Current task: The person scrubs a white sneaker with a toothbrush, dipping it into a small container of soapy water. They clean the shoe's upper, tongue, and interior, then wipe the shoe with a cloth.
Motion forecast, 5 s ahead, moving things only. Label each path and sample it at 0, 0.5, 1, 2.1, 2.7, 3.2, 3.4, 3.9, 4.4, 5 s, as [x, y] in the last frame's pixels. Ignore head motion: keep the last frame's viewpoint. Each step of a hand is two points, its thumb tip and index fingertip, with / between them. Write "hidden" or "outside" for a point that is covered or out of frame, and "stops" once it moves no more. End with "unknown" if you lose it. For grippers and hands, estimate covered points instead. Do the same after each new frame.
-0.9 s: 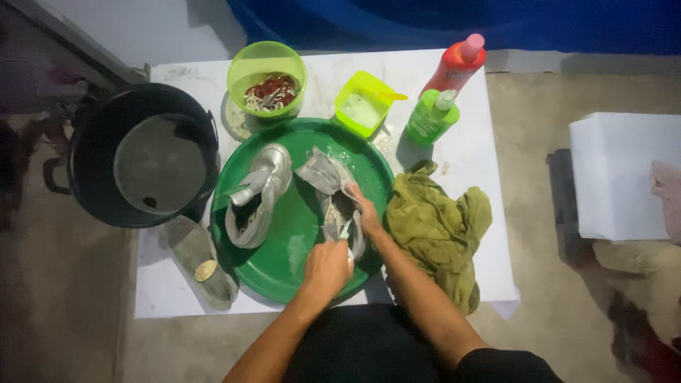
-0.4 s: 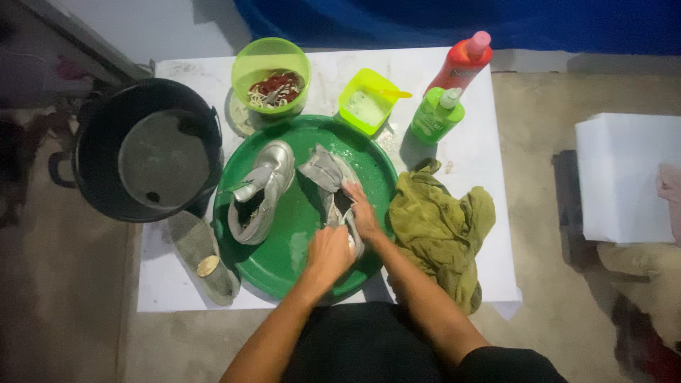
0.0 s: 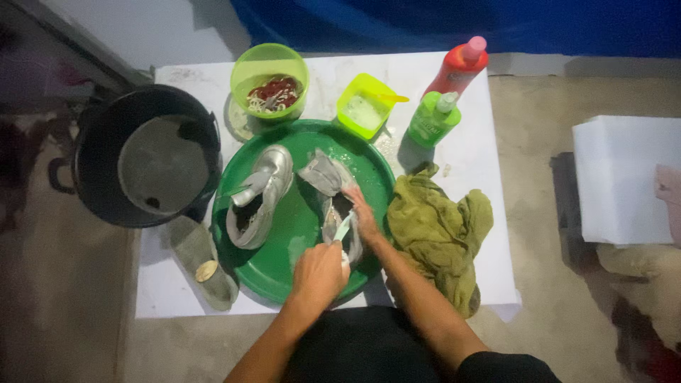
pale green toothbrush: [343, 230] [342, 229] [341, 222] [336, 206] [346, 226] stops
dirty white sneaker: [336, 199] [335, 196] [338, 195] [348, 191] [344, 194] stops
left hand: [340, 261]/[335, 258] [339, 258]/[335, 254] [341, 248]/[335, 243] [334, 229]/[335, 231] [343, 258]/[345, 255] [355, 265]/[357, 261] [350, 247]/[349, 245] [355, 264]/[345, 244] stops
right hand: [354, 198]/[342, 185] [353, 200]/[343, 182] [354, 234]/[360, 200] [376, 210]/[372, 213] [368, 207]/[359, 196] [368, 205]/[362, 200] [369, 206]/[359, 201] [368, 207]/[359, 202] [367, 206]/[358, 197] [365, 208]/[361, 195]

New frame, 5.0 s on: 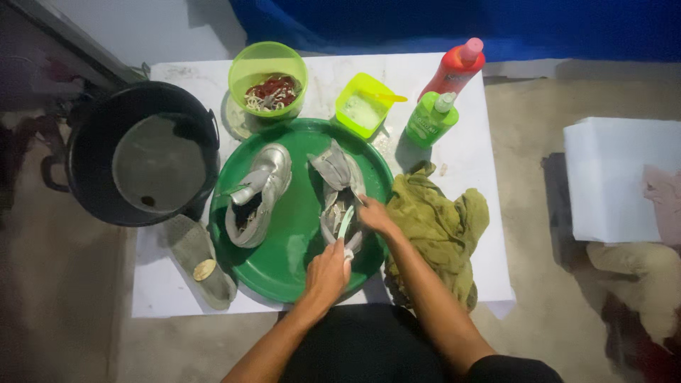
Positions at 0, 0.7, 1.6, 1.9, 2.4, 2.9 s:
pale green toothbrush: [346, 222] [342, 205] [337, 226] [330, 188] [329, 149] [328, 149]
left hand: [348, 258]/[341, 238] [347, 234]/[339, 215] [332, 262]/[325, 241] [324, 226]/[316, 207] [331, 196]/[325, 186] [326, 185]/[320, 176]
right hand: [359, 204]/[355, 191] [362, 209]/[356, 199] [357, 203]/[359, 191] [355, 191]/[355, 188] [367, 180]/[362, 186] [404, 142]/[429, 132]

